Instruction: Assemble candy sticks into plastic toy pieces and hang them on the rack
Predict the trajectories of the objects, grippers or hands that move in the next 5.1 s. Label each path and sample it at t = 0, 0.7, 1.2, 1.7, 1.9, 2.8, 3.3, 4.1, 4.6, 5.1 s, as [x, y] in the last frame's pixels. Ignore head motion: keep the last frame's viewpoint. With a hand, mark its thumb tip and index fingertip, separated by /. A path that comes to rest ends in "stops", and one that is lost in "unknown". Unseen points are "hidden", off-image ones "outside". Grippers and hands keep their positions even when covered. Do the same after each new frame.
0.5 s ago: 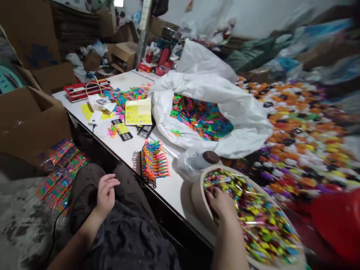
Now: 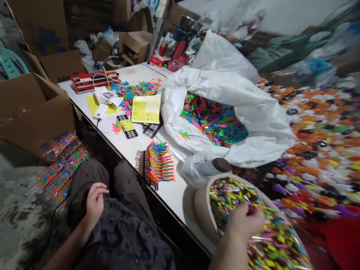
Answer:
pink and orange toy piece: [117, 128] [117, 128] [117, 125] [120, 162] [126, 174] [133, 200] [133, 237] [125, 165] [132, 129] [145, 244]
red candy stick: [249, 209] [208, 191] [198, 196] [141, 176] [138, 181] [149, 213] [147, 255] hidden hidden hidden
left hand: [100, 190]/[108, 193] [100, 134]/[106, 133] [117, 129]/[108, 120] [126, 167]/[118, 155] [132, 183]/[124, 166] [143, 219]/[132, 190] [141, 264]/[136, 226] [126, 165]/[127, 167] [127, 126]/[128, 127] [151, 224]/[145, 224]
right hand: [240, 201]/[242, 203] [205, 183]/[202, 178] [194, 188]/[190, 183] [141, 179]/[141, 174] [138, 185]/[138, 178] [150, 221]/[146, 208] [145, 269]/[141, 250] [155, 190]/[157, 184] [152, 177]/[154, 172] [153, 208]/[139, 206]

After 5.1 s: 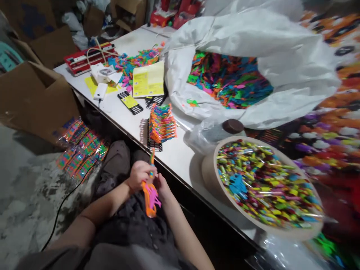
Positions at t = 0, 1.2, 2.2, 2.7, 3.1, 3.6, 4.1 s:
pink and orange toy piece: [150, 198] [108, 143] [104, 151] [102, 157] [133, 145] [151, 135] [152, 135]
green and orange toy piece: hidden hidden hidden [183, 152] [176, 146] [169, 141] [164, 137]
left hand: [154, 183]/[149, 183] [107, 146]/[106, 147] unknown
right hand: [156, 170]/[144, 172] [178, 157]/[182, 157] [173, 148]/[178, 149] [176, 161]/[175, 162] [169, 146]/[170, 145] [166, 143]/[166, 143] [162, 141]/[164, 139]

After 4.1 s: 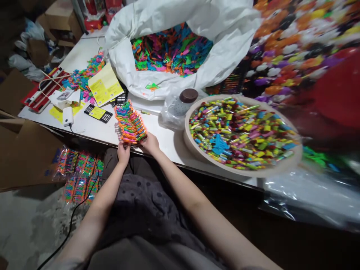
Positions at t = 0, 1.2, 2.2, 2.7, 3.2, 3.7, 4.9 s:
blue toy piece with orange tip: [220, 146] [220, 146] [220, 146] [220, 146] [218, 143] [171, 154] [128, 179]
left hand: [129, 144]/[126, 142] [128, 143]/[125, 140] [130, 142]/[126, 140] [120, 156]/[117, 151] [126, 176]/[133, 168] [140, 186]/[144, 173] [125, 176]/[125, 173]
right hand: [140, 141]/[142, 138] [138, 141]/[140, 140] [139, 139]/[141, 137] [231, 141]/[230, 133] [222, 142]/[230, 142] [169, 164]/[178, 163] [133, 176]/[138, 173]

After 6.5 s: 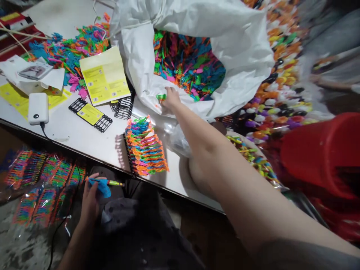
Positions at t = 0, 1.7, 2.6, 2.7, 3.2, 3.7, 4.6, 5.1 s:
blue toy piece with orange tip: [100, 185] [126, 262] [133, 253] [134, 254] [127, 248] [149, 258] [158, 253] [132, 191]
green and orange toy piece: [161, 98] [142, 257] [154, 257] [154, 258] [146, 259] [190, 200] [158, 173] [154, 172]
yellow-green candy stick: [115, 183] [153, 265] outside outside outside hidden hidden hidden
yellow-green candy stick: hidden hidden [163, 229] [162, 229] [152, 233] [169, 188] hidden hidden
left hand: [98, 180]/[97, 174] [139, 267]/[119, 237] [150, 259]/[136, 239] [149, 259]/[136, 241] [147, 262]/[135, 242] outside outside/[147, 269] [140, 204]/[133, 195]

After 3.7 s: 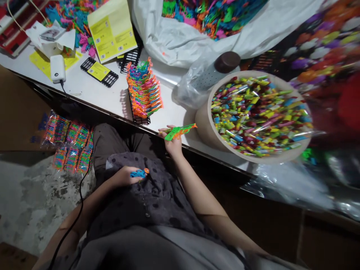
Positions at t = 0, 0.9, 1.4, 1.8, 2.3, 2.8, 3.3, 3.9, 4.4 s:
black rack of colorful toys: [144, 92] [144, 92] [144, 92] [141, 93] [141, 94] [146, 92] [145, 88] [153, 87] [155, 88]
blue toy piece with orange tip: [139, 173] [150, 177] [132, 130] [135, 114] [137, 114] [139, 111] [140, 108] [145, 110] [148, 112]
green and orange toy piece: [179, 132] [154, 115] [149, 114] [148, 113] [148, 113] hidden hidden hidden hidden
left hand: [143, 180]/[143, 180] [137, 184]/[138, 184] [135, 137]/[130, 133] [134, 119]/[130, 118] [135, 120]/[131, 118] [136, 115]/[133, 113] [139, 113]/[136, 111] [142, 114]/[139, 112] [143, 118]/[141, 112]
right hand: [162, 133]/[163, 129] [149, 120]/[152, 119] [149, 119]/[152, 118] [148, 118]/[151, 118] [147, 118]/[149, 119] [148, 116]/[150, 116] [150, 113]/[153, 112] [154, 116]/[156, 113] [155, 118]/[157, 115]

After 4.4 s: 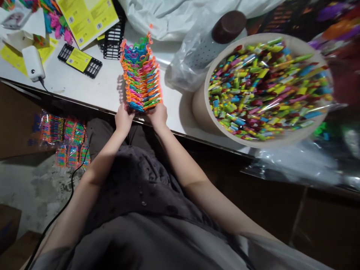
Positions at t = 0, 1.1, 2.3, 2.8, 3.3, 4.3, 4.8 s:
left hand: [132, 113]/[129, 106] [98, 99]/[82, 89] [96, 86]/[87, 76] [96, 85]/[87, 76] [96, 87]/[87, 78] [101, 85]/[94, 75] [103, 87]/[95, 74]
right hand: [145, 111]/[147, 107] [226, 96]/[231, 93] [264, 81]/[259, 92] [264, 84]/[279, 84] [213, 84]/[215, 82] outside outside

